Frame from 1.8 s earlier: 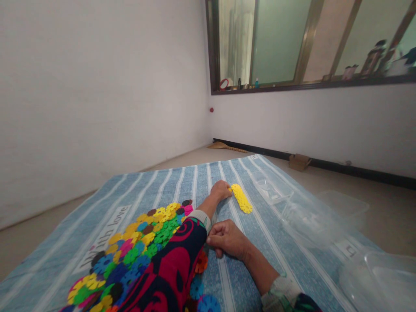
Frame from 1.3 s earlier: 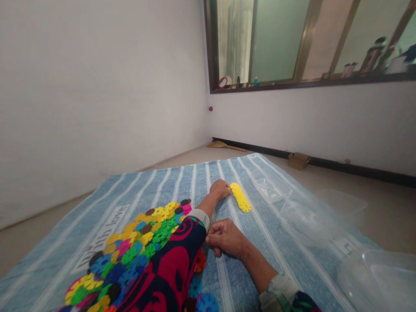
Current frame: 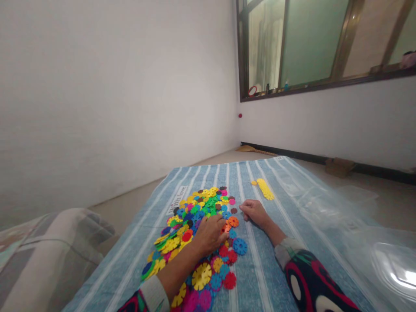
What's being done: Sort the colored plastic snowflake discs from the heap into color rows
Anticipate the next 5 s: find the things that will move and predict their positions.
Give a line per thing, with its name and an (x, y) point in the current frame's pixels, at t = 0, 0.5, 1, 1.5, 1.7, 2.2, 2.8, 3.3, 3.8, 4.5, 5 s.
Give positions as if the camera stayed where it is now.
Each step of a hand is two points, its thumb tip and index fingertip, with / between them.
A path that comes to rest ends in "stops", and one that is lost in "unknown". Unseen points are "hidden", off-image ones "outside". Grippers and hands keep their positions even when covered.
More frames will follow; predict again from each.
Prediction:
left hand: (228, 234)/(228, 228) (226, 239)/(227, 232) stops
right hand: (240, 207)/(243, 212) (245, 219)/(247, 223) (251, 242)/(254, 246) stops

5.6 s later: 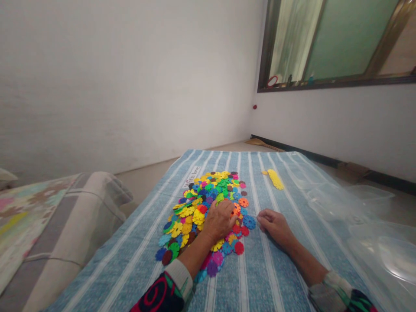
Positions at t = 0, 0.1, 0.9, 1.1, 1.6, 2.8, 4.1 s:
left hand: (236, 215)/(237, 210) (236, 215)/(237, 210) (236, 216)/(237, 210) (236, 215)/(237, 210) (236, 216)/(237, 209) (231, 199)/(231, 196) (217, 179)/(216, 181)
right hand: (258, 218)/(259, 222) (258, 218)/(259, 222) (258, 218)/(260, 222) (258, 218)/(260, 223) (258, 218)/(259, 222) (254, 201)/(254, 207) (252, 201)/(252, 206)

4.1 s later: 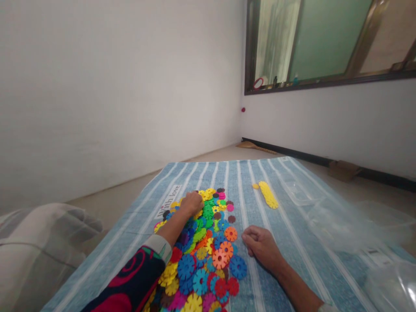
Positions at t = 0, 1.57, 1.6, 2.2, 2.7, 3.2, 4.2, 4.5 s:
left hand: (201, 204)/(200, 206) (253, 184)/(250, 184) (254, 184)/(251, 183) (254, 183)/(251, 185) (248, 187)/(248, 186) (257, 188)/(257, 182) (259, 185)/(256, 182) (244, 189)/(245, 185)

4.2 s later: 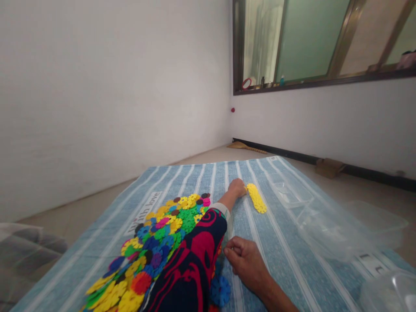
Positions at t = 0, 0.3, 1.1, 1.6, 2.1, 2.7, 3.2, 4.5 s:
small golden-yellow snowflake disc: hidden hidden hidden hidden hidden hidden (155, 220) (245, 188)
left hand: (247, 189)/(244, 186) (232, 194)/(233, 190) (181, 208)/(186, 203) (180, 211)/(182, 207) (163, 205)/(161, 204) (160, 217)/(159, 217) (157, 219)/(157, 217) (244, 190)/(246, 189)

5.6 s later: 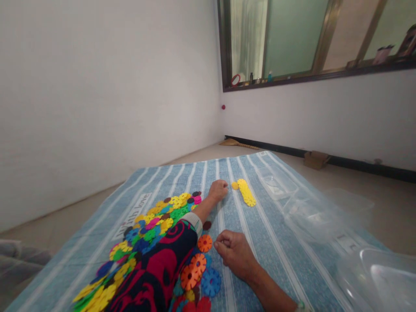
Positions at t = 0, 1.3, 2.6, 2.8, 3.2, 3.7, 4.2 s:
left hand: (224, 190)/(228, 190) (173, 250)/(179, 252) (170, 251)/(174, 255) (167, 247)/(172, 249) (162, 245)/(165, 251) (163, 246)/(161, 256) (164, 247)/(161, 259)
right hand: (217, 244)/(217, 250) (220, 247)/(222, 253) (221, 248)/(223, 253) stops

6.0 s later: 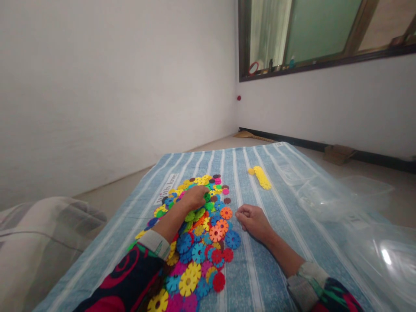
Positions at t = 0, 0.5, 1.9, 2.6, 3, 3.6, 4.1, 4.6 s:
green snowflake disc: (207, 196) (207, 196) (228, 174) (246, 168) stops
left hand: (205, 202)/(210, 198) (203, 201)/(210, 198) (228, 179)/(228, 174) (242, 173)/(244, 172) (242, 173)/(244, 172) (231, 171)/(232, 171) (197, 188)/(200, 190) (204, 190)/(209, 189)

